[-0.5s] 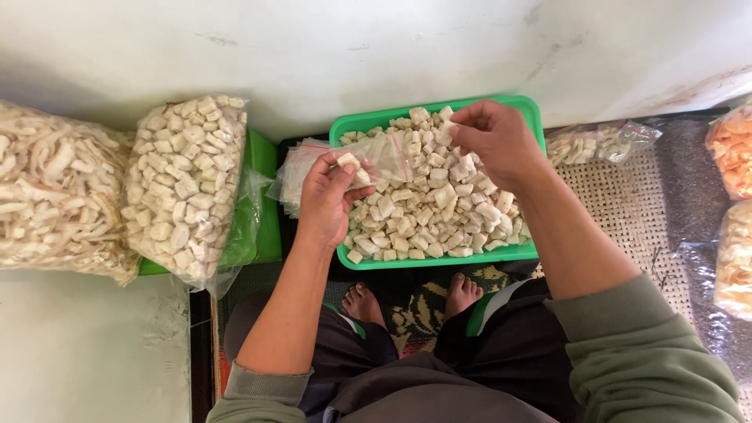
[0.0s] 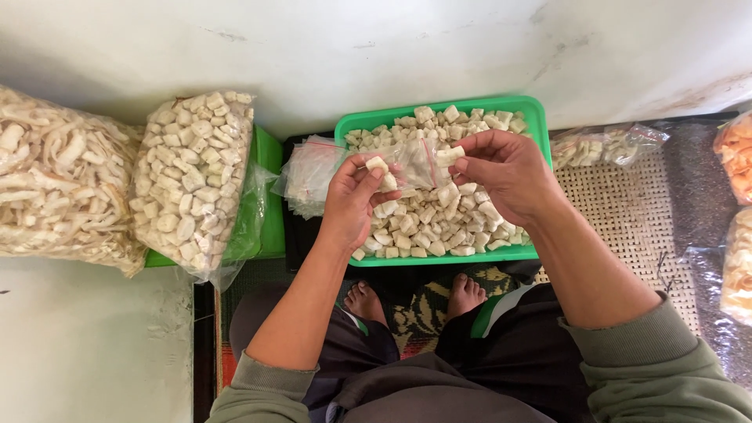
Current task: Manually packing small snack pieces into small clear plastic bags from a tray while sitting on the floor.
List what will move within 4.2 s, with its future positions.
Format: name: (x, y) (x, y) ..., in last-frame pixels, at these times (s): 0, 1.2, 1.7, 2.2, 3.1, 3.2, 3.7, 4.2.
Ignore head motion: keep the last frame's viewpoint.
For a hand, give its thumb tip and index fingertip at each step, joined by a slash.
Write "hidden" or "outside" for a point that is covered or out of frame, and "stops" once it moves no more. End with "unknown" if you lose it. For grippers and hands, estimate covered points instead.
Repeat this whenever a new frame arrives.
small clear zip bag with snack pieces: (405, 166) (420, 192) (417, 191) (419, 192) stops
pale snack piece: (449, 155) (425, 184) (424, 186) (426, 181) stops
left hand: (380, 169)/(377, 160) (397, 182)/(404, 175) (409, 186)/(408, 178) (404, 183)/(411, 179) (410, 188)/(412, 186) (411, 188)/(413, 185) (414, 187)/(413, 178) (424, 198)/(413, 177)
right hand: (459, 166)/(462, 148) (437, 189)/(439, 177) (440, 193)/(436, 178) (437, 193)/(438, 177) (443, 181)/(429, 181) (443, 181)/(428, 181) (439, 185)/(436, 181) (439, 190)/(444, 179)

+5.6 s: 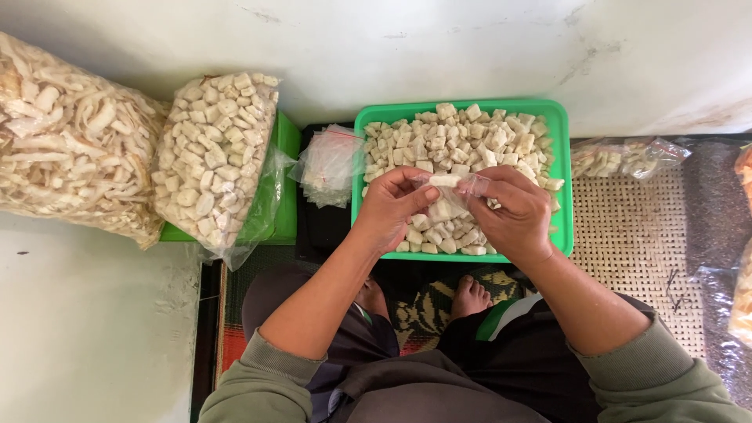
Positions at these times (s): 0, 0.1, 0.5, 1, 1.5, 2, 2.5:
left hand: (435, 190)/(429, 179) (434, 189)/(430, 177) (435, 191)/(432, 177) (433, 192)/(429, 182) (440, 206)/(434, 187) (434, 199)/(429, 191) (435, 202)/(429, 187)

